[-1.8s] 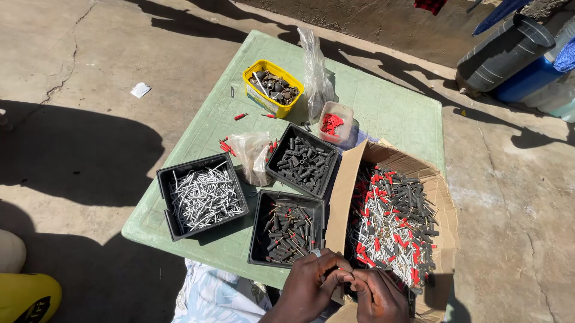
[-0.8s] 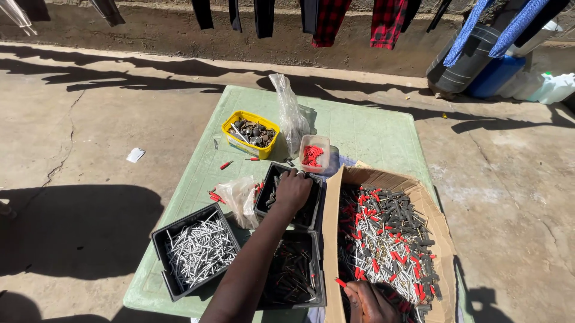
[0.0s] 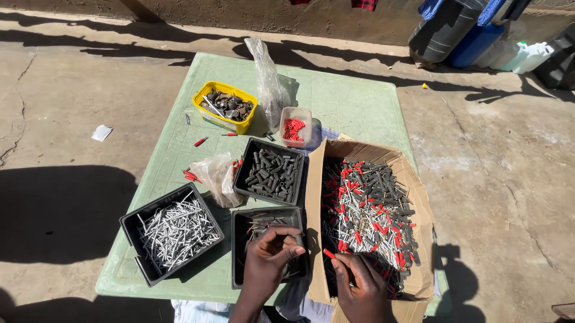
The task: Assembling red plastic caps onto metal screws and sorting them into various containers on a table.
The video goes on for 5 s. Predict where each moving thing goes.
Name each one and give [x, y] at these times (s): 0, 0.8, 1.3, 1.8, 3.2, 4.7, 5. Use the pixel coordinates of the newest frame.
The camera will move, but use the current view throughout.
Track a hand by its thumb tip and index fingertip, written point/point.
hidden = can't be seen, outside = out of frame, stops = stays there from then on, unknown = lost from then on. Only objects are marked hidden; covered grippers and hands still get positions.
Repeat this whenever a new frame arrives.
red-capped metal pin: [330, 254] [312, 265] [313, 264] [318, 272] hidden [307, 292] [307, 292]
black plastic sleeve: [299, 240] [301, 268] [303, 263] [309, 273] hidden [294, 284] [297, 288]
left hand: [303, 248]/[299, 234] [304, 272]/[305, 261] [303, 270]/[306, 258] [312, 278]/[312, 266] [286, 294]/[304, 279] [294, 291]/[293, 274] [300, 297]/[296, 286]
right hand: [336, 263]/[333, 258] [315, 273]/[315, 267] [316, 272]/[317, 266] [318, 279]/[322, 271] [308, 298]/[305, 294] [312, 299]/[306, 297] [311, 302]/[305, 293]

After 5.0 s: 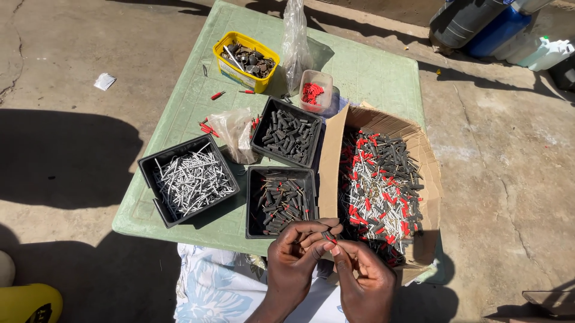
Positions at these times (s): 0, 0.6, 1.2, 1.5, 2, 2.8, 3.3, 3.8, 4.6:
red-capped metal pin: [332, 240] [332, 245] [329, 249] [327, 251] [326, 252] [325, 253] [327, 257] [328, 261] [331, 254]
black plastic sleeve: [326, 234] [322, 240] [318, 247] [317, 250] [317, 249] [318, 252] [320, 251] [315, 258] [315, 253]
left hand: [329, 242]/[324, 233] [314, 242]/[329, 238] [313, 255]/[321, 257] [324, 252]/[329, 246] [318, 247]/[324, 249] [318, 245]/[321, 252] [324, 253]/[328, 248] [320, 264]/[324, 264] [320, 257]/[321, 258]
right hand: [336, 249]/[330, 241] [339, 254]/[333, 243] [327, 257]/[322, 254] [340, 255]/[332, 250] [332, 256]/[330, 252] [335, 255]/[331, 255] [342, 260]/[332, 251] [346, 268]/[334, 260] [341, 265]/[343, 249]

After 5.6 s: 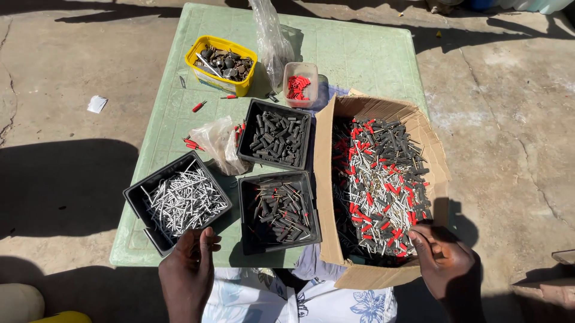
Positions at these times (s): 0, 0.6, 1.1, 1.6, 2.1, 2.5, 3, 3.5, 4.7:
red-capped metal pin: hidden hidden hidden [357, 207] [368, 205] [369, 206] [369, 206] [363, 218] [319, 277]
black plastic sleeve: hidden hidden hidden hidden hidden hidden hidden [307, 182] [310, 264]
left hand: [206, 233]/[213, 238] [229, 244]/[230, 239] [240, 245]/[242, 246] [265, 226]/[265, 229] [286, 129]/[288, 123] [274, 129]/[276, 131] [286, 120]/[290, 116] [310, 186]/[312, 176] [308, 259]/[309, 259]
right hand: [415, 234]/[413, 231] [381, 182]/[380, 184] [379, 166]/[373, 162] [366, 214]/[358, 202] [375, 215]/[369, 205] [377, 212]/[371, 203] [376, 212]/[370, 202] [374, 223]/[367, 217] [327, 277]/[322, 272]

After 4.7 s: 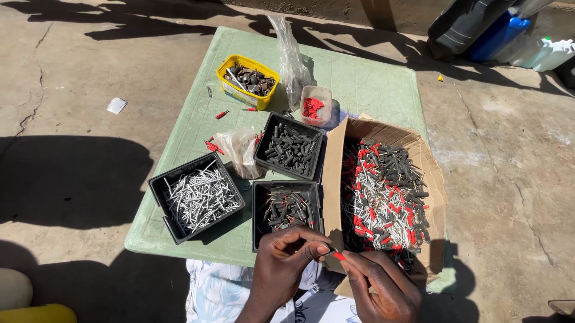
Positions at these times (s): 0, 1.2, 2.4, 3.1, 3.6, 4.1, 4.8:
left hand: [328, 245]/[328, 245] [310, 263]/[334, 257] [311, 220]/[310, 214] [301, 197]/[293, 200] [297, 229]/[293, 226] [287, 247]/[286, 243] [329, 242]/[331, 233]
right hand: [347, 258]/[343, 252] [340, 268]/[337, 262] [368, 252]/[367, 248] [378, 258]/[370, 254] [424, 237]/[415, 234] [406, 200]/[387, 196] [342, 247]/[337, 246]

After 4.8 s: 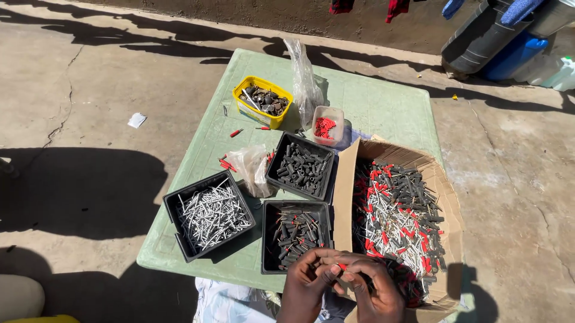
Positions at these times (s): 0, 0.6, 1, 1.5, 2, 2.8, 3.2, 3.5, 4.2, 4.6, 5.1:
red-capped metal pin: [342, 266] [343, 265] [344, 264] [345, 263] [340, 262] [352, 253] [342, 242] [338, 245] [337, 245] [343, 249] [334, 249]
black plastic sleeve: hidden hidden hidden hidden hidden [331, 196] [324, 237] [329, 239] [330, 240] [336, 244] hidden
left hand: [338, 265]/[341, 256] [343, 271]/[344, 276] [335, 277]/[348, 279] [313, 159]/[304, 163] [310, 149]/[313, 153] [335, 191]/[330, 189] [322, 232]/[322, 235] [328, 235]/[328, 238] [328, 236]/[331, 231] [333, 242]/[338, 237] [330, 243]/[332, 250]
right hand: [352, 272]/[346, 270] [350, 280]/[347, 279] [349, 272]/[343, 276] [359, 265]/[353, 270] [352, 265]/[348, 266] [362, 259]/[356, 262] [352, 252]/[349, 248] [350, 253]/[345, 250] [348, 252]/[344, 250] [349, 252]/[345, 251] [342, 254]/[339, 252]

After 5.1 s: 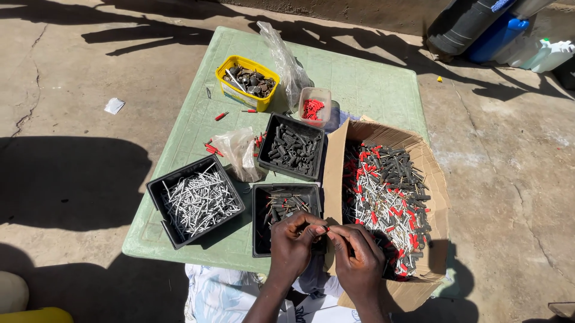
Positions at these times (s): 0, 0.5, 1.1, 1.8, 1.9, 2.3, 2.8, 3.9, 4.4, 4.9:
left hand: [323, 223]/[324, 230] [274, 215]/[273, 220] [251, 214]/[261, 206] [277, 233]/[287, 220] [278, 234]/[289, 219] [283, 237]/[296, 221] [286, 237]/[297, 224] [283, 244]/[297, 226] [311, 234]/[312, 228] [332, 244]/[336, 227]
right hand: [335, 233]/[331, 231] [339, 236]/[339, 224] [399, 222]/[394, 216] [393, 185]/[378, 172] [391, 182]/[385, 174] [402, 174]/[395, 173] [400, 179]/[393, 176] [392, 196]/[385, 186] [372, 198]/[370, 191] [345, 241]/[340, 229]

